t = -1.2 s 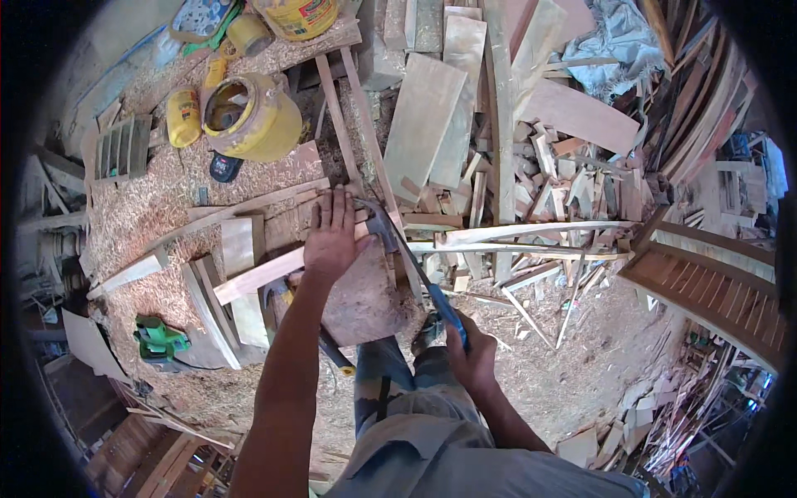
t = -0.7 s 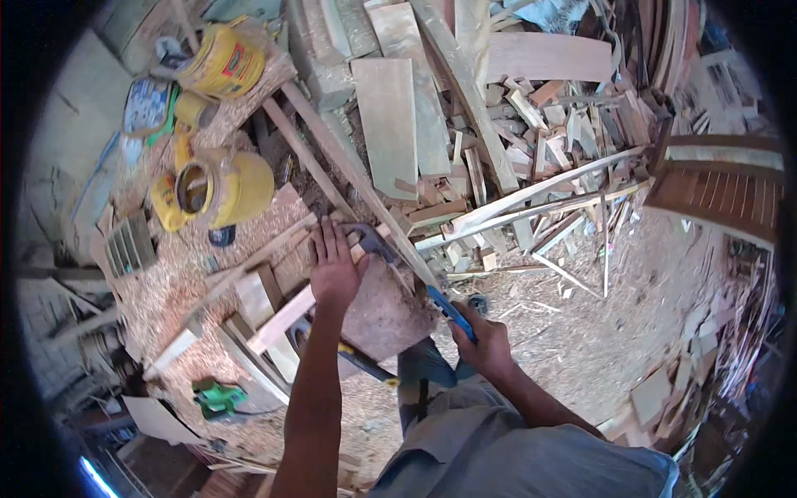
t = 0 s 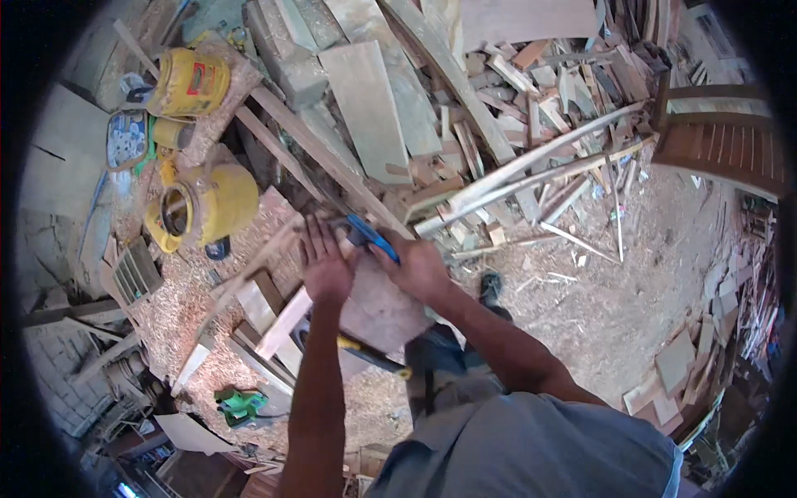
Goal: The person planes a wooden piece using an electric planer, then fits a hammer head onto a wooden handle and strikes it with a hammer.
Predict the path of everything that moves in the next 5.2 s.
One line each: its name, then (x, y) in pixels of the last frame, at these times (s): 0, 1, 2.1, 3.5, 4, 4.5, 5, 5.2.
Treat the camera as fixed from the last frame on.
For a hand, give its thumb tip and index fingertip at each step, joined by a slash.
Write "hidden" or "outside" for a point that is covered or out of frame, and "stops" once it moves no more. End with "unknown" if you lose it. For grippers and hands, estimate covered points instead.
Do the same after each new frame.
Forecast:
hand saw with blue handle: (354, 222) (373, 218) (360, 313) (315, 275) stops
claw hammer with wooden handle: hidden (307, 296) (325, 272) (258, 359) (235, 384) (234, 365) stops
right hand: (383, 256)/(387, 235) (399, 248)/(404, 232) (411, 340)/(422, 316) (237, 357)/(240, 351) (207, 367)/(218, 361) (224, 364)/(226, 350) (225, 366)/(229, 358) (224, 366)/(229, 358)

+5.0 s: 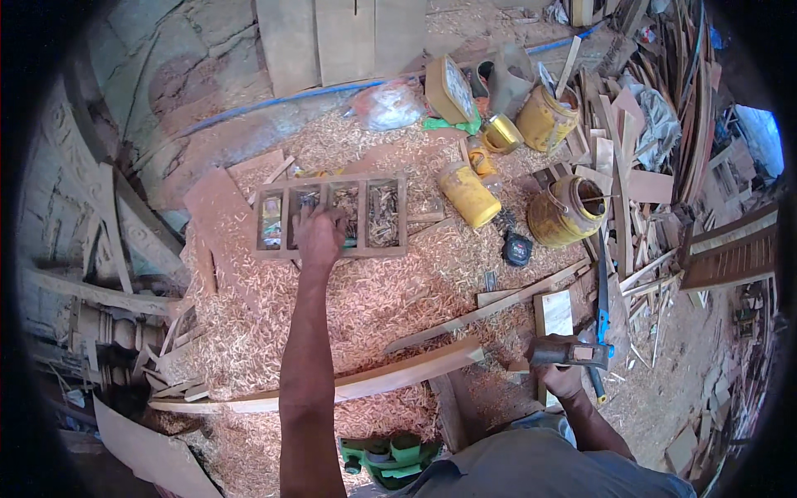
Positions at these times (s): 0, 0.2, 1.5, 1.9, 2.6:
claw hammer with wooden handle: (560, 355) (565, 356) (546, 385) (546, 397) (524, 376)
left hand: (340, 222)/(340, 214) (365, 212)/(365, 203) (349, 207)/(348, 201) (359, 203)/(356, 192) (375, 203)/(375, 186)
right hand: (528, 364)/(532, 356) (534, 361)/(538, 353) (519, 386)/(528, 373) (528, 398)/(527, 378) (506, 374)/(516, 367)

